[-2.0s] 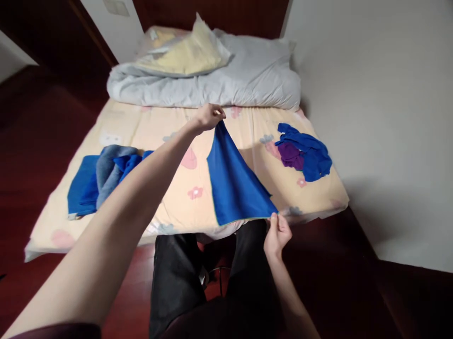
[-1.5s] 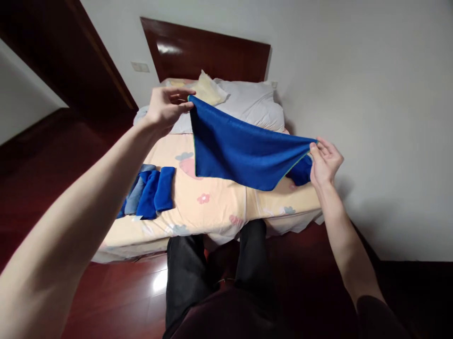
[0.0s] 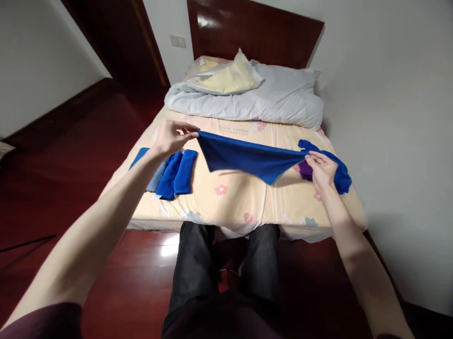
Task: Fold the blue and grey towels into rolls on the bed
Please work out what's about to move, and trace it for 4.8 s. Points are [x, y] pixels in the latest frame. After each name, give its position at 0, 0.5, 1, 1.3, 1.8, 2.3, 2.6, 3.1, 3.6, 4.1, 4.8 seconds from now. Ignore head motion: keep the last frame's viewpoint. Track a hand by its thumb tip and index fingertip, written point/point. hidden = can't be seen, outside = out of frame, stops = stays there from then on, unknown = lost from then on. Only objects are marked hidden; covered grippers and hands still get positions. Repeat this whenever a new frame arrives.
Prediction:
blue towel with green trim: [249, 158] [239, 187] [240, 188] [240, 189] [239, 195] [238, 196] [237, 198] [237, 195] [238, 194] [238, 187] [239, 186]
left hand: [199, 134]/[198, 131] [205, 205]/[203, 201] [205, 204]/[198, 199] [210, 207]/[204, 202] [210, 207]/[205, 203] [214, 173]/[210, 170] [214, 170]/[213, 170] [213, 166]/[213, 165] [215, 167]/[214, 166] [229, 172]/[226, 164] [210, 209]/[204, 209]
right hand: [304, 156]/[309, 153] [272, 209]/[272, 210] [273, 210]/[276, 210] [272, 212]/[275, 209] [271, 214]/[276, 213] [264, 178]/[269, 180] [265, 174]/[267, 177] [267, 174]/[267, 176] [265, 173]/[268, 172] [255, 176]/[256, 169] [271, 216]/[273, 212]

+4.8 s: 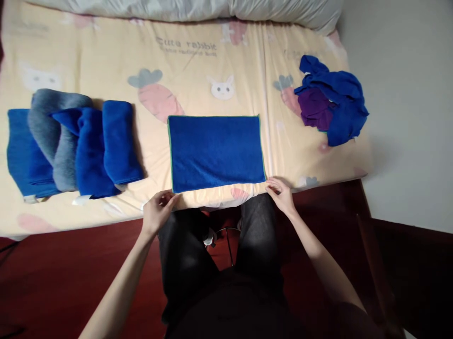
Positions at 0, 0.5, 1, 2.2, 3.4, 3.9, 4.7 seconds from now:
left hand: [179, 195]/[174, 194] [175, 189]/[172, 192] [180, 178]/[175, 166] [180, 199]/[187, 188] [174, 188]/[175, 185] [171, 183]/[171, 190] [170, 182]/[169, 182]
right hand: [266, 187]/[268, 179] [264, 178]/[266, 175] [250, 170]/[253, 158] [262, 191]/[261, 182] [264, 177]/[264, 175] [265, 172]/[263, 176] [265, 172]/[264, 176]

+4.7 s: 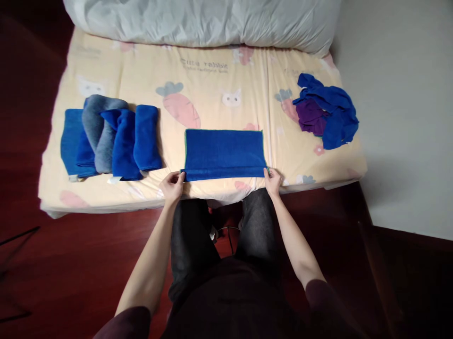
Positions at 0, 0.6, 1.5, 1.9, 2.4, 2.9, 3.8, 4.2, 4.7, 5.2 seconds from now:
left hand: [184, 172]/[182, 173] [184, 173]/[182, 175] [185, 175]/[188, 173] [192, 182]/[190, 172] [187, 175]/[188, 171] [185, 172]/[186, 172] [180, 171]/[181, 173] [180, 171]/[178, 172] [182, 172]/[177, 171] [184, 173]/[183, 172]
right hand: [266, 169]/[265, 173] [264, 168]/[264, 172] [265, 170]/[262, 167] [258, 177]/[262, 167] [265, 173]/[262, 166] stops

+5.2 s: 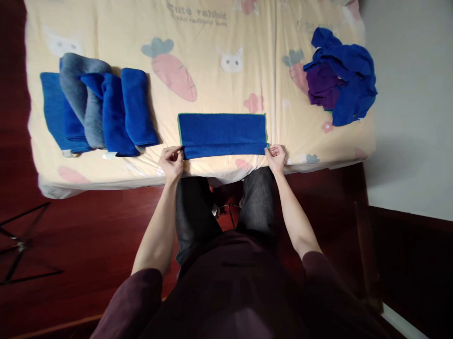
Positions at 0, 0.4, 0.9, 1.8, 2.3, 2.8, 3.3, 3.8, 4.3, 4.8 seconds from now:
right hand: [266, 148]/[269, 148] [267, 149]/[263, 146] [263, 154]/[262, 142] [268, 144]/[269, 153] [267, 144]/[269, 154] [266, 143]/[269, 154] [265, 143]/[269, 154] [264, 147]/[262, 143] [262, 152]/[260, 141] [264, 143]/[259, 139]

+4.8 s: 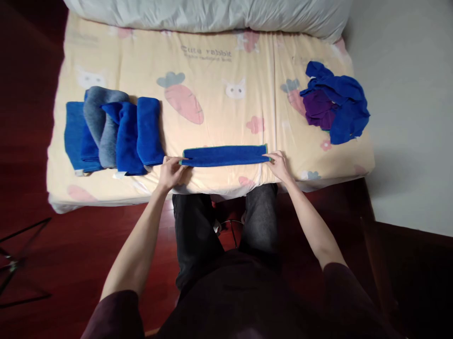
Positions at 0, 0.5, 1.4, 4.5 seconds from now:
blue towel with green trim: [225, 155] [224, 160] [224, 162] [66, 115]
left hand: [188, 164]/[187, 161] [184, 159]/[181, 159] [194, 163]/[192, 155] [110, 118]/[91, 108]
right hand: [266, 161]/[261, 157] [261, 154]/[267, 159] [252, 158]/[251, 147] [104, 160]/[121, 145]

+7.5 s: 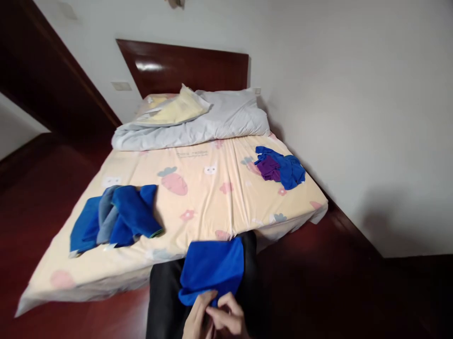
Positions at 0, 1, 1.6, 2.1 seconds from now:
plain blue towel: [212, 269] outside outside [110, 337]
right hand: [209, 319]/[204, 314] outside [247, 316]/[243, 318] [260, 240]/[264, 239]

